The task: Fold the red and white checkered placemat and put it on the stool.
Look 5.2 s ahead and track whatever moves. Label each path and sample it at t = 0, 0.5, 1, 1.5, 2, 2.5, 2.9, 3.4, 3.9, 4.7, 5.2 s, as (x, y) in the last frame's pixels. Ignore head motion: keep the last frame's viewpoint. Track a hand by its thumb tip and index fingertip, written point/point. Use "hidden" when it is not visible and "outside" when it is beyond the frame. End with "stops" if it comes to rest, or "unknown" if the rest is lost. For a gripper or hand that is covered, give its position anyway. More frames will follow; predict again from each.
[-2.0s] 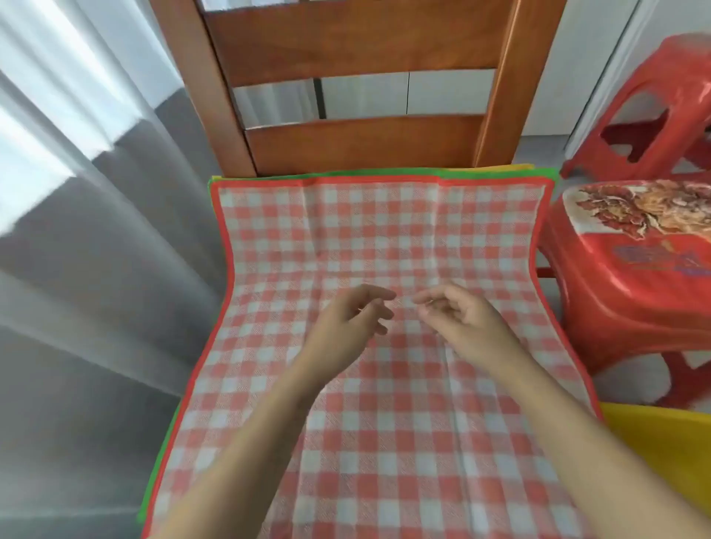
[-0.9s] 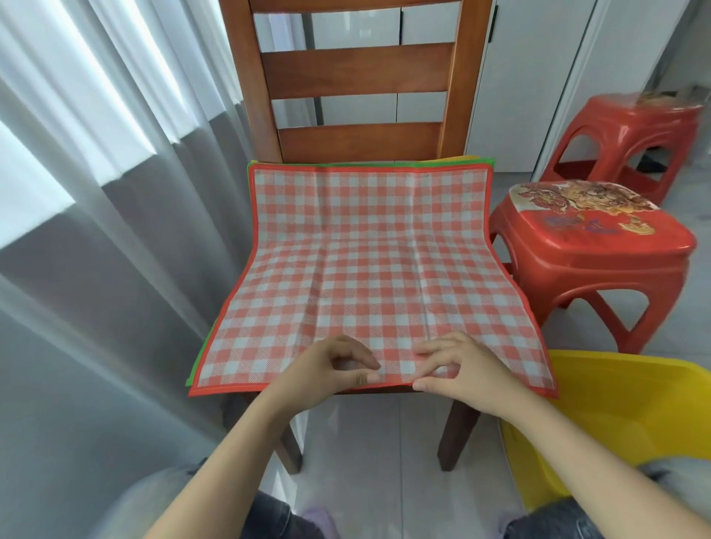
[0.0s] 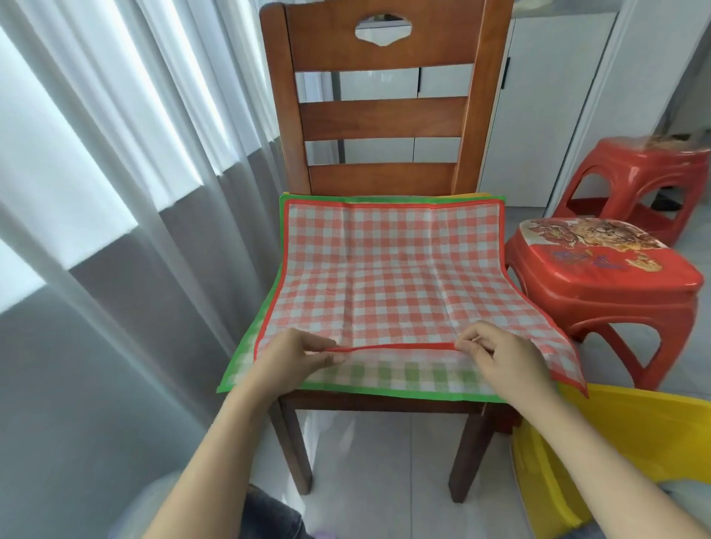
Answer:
red and white checkered placemat: (394, 289) (401, 304) (404, 306) (403, 320) (407, 318) (404, 317) (401, 311) (400, 314) (396, 311) (390, 323) (383, 319)
left hand: (346, 354)/(347, 344) (320, 306)/(316, 325) (326, 283)/(311, 298) (323, 288)/(323, 295) (372, 313)/(358, 289) (398, 326)/(382, 297) (389, 324)/(383, 298) (388, 324)/(383, 299) (344, 329)/(339, 305) (372, 261)/(371, 255) (366, 229)/(365, 236)
right hand: (457, 342)/(456, 346) (484, 310)/(485, 323) (432, 276)/(440, 286) (427, 290)/(430, 297) (429, 292)/(431, 297) (431, 290)/(431, 296) (404, 311)/(401, 297) (447, 319)/(446, 296) (401, 327)/(393, 304) (397, 310)/(392, 303) (395, 311)/(394, 306)

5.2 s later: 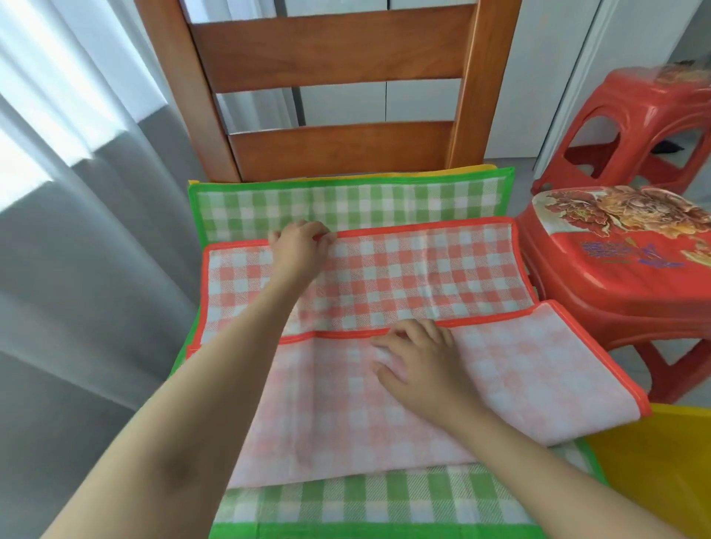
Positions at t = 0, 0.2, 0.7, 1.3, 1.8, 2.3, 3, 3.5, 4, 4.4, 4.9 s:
red and white checkered placemat: (361, 339) (364, 336) (389, 426) (388, 416) (361, 407) (344, 410) (338, 404) (345, 400) (343, 402) (345, 403) (344, 411)
left hand: (326, 229)/(327, 236) (327, 218)/(325, 224) (346, 380)/(347, 377) (361, 473)/(358, 482) (335, 451)/(326, 463) (312, 391)/(303, 380) (347, 380)/(339, 337) (353, 373)/(351, 331) (280, 391)/(272, 349) (250, 404)/(245, 363) (163, 404)/(146, 368)
right hand: (375, 362)/(373, 346) (378, 365)/(371, 341) (436, 406)/(423, 374) (402, 475)/(399, 460) (373, 453)/(371, 451) (354, 482)/(351, 471) (414, 355)/(427, 316) (389, 351)/(383, 312) (357, 385)/(360, 340) (320, 395)/(299, 365) (249, 462)/(278, 373)

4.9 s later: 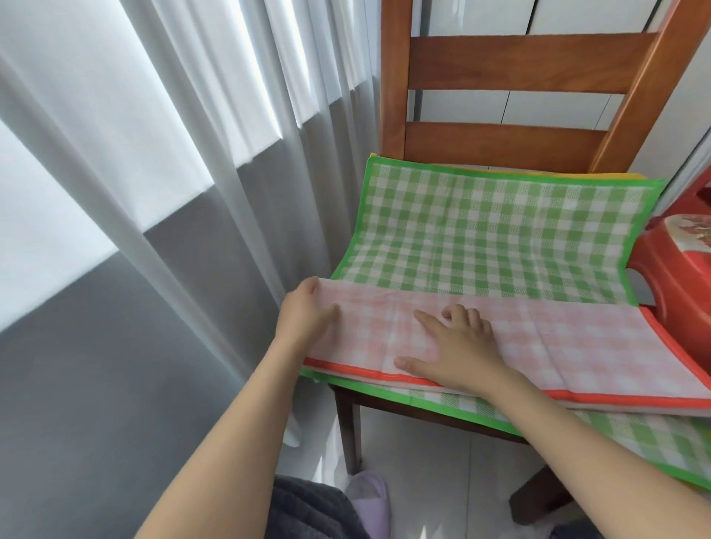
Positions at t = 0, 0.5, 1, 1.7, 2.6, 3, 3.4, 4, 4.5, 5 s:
red and white checkered placemat: (472, 342) (485, 344) (528, 341) (552, 348) (543, 350) (541, 348) (508, 332) stops
left hand: (334, 304)/(320, 279) (328, 277)/(322, 265) (399, 248)/(397, 245) (519, 327)/(502, 316) (498, 306)/(497, 291) (498, 289)/(491, 293) (459, 304)/(436, 312) (495, 345)/(478, 303) (490, 344)/(478, 304) (491, 311)/(473, 318)
right hand: (397, 357)/(416, 305) (389, 367)/(417, 304) (447, 344)/(450, 305) (523, 353)/(531, 383) (539, 358)/(548, 358) (541, 353)/(554, 347) (544, 324)/(535, 316) (542, 321)/(526, 318) (520, 353)/(530, 318) (517, 353)/(540, 321)

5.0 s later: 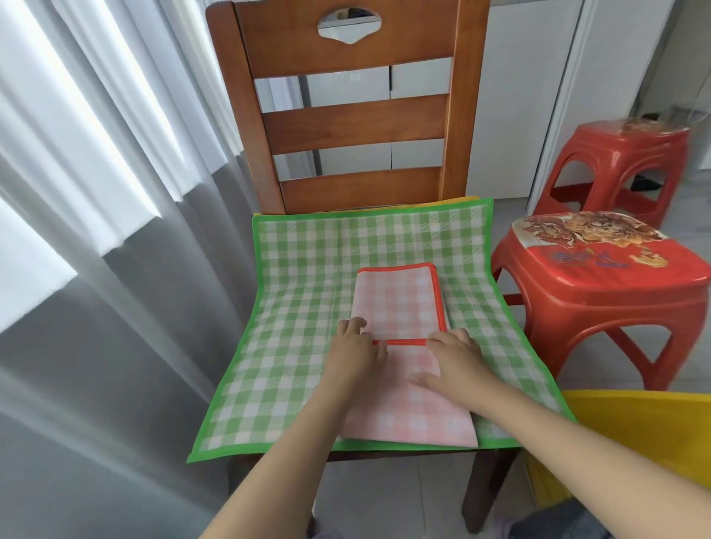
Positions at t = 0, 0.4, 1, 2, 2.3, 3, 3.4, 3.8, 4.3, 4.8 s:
red and white checkered placemat: (402, 350) (400, 351) (396, 341) (408, 379) (409, 378) (410, 382) (406, 377) (441, 328) (558, 247) (576, 252)
left hand: (379, 337)/(370, 346) (353, 319)/(349, 318) (354, 317)/(349, 320) (373, 348)/(366, 335) (385, 357)/(369, 336) (379, 366)/(364, 338) (364, 381)/(343, 375) (403, 335)/(386, 304) (533, 255)/(519, 229) (568, 262)/(539, 242)
right hand: (405, 370)/(424, 335) (435, 322)/(438, 329) (434, 308)/(439, 309) (424, 342)/(425, 329) (415, 354)/(419, 325) (428, 361)/(436, 325) (445, 363)/(469, 365) (488, 318)/(497, 312) (598, 259)/(599, 237) (591, 261)/(613, 248)

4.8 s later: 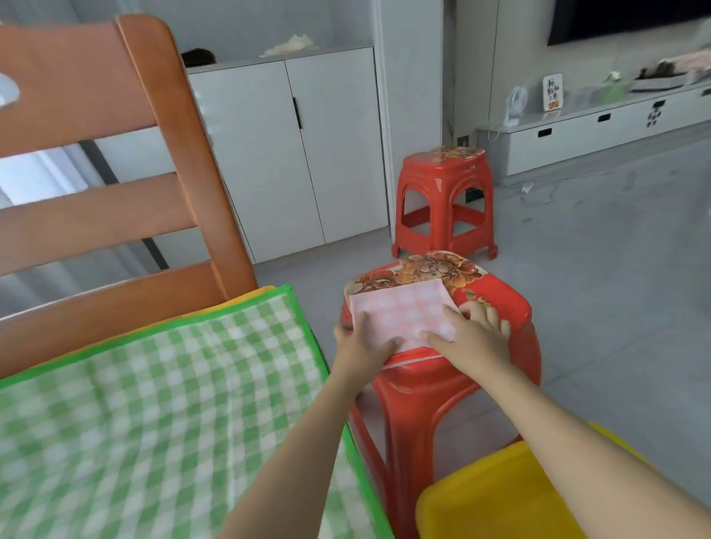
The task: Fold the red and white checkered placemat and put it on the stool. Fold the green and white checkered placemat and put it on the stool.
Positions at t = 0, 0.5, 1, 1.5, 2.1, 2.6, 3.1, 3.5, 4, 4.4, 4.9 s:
green and white checkered placemat: (167, 445) (167, 445) (167, 445) (167, 445) (162, 492) (156, 484) (158, 463) (157, 475) (211, 518) (214, 528) outside
left hand: (400, 336)/(370, 312) (364, 350)/(336, 324) outside outside outside outside outside outside outside outside outside
right hand: (422, 329)/(442, 303) (411, 341)/(415, 311) outside outside outside outside outside outside (181, 494)/(209, 493) (223, 509)/(234, 524) (219, 536)/(229, 534)

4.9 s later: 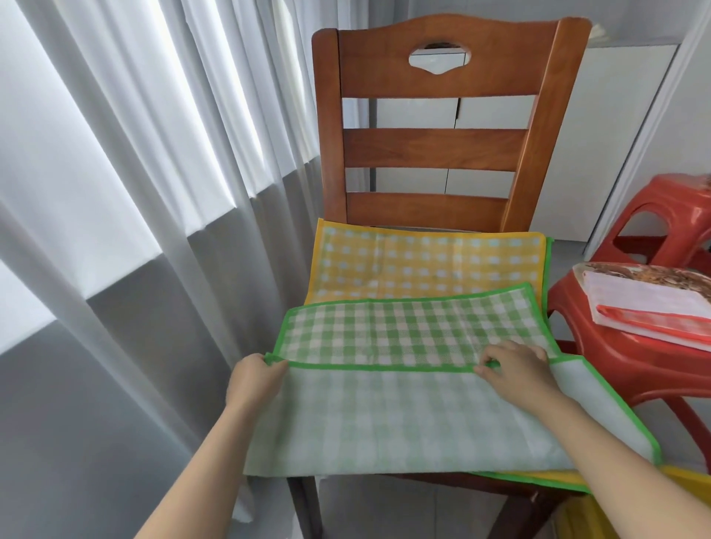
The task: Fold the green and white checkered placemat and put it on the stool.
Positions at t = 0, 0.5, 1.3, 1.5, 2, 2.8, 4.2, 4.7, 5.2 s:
green and white checkered placemat: (417, 383) (424, 378) (420, 361) (418, 361) (425, 362) (422, 364) (416, 365) (410, 372) (408, 361)
left hand: (283, 362)/(278, 378) (287, 348)/(267, 340) (292, 326)/(287, 311) (296, 325)/(280, 308) (394, 395)/(386, 363) (394, 398)/(386, 363) (393, 325)/(391, 318) (392, 286)/(386, 282) (392, 259)/(389, 265)
right hand: (474, 359)/(480, 362) (478, 355)/(483, 360) (472, 347)/(476, 348) (472, 346)/(476, 346) (409, 392)/(406, 363) (486, 406)/(488, 371) (423, 362)/(420, 351) stops

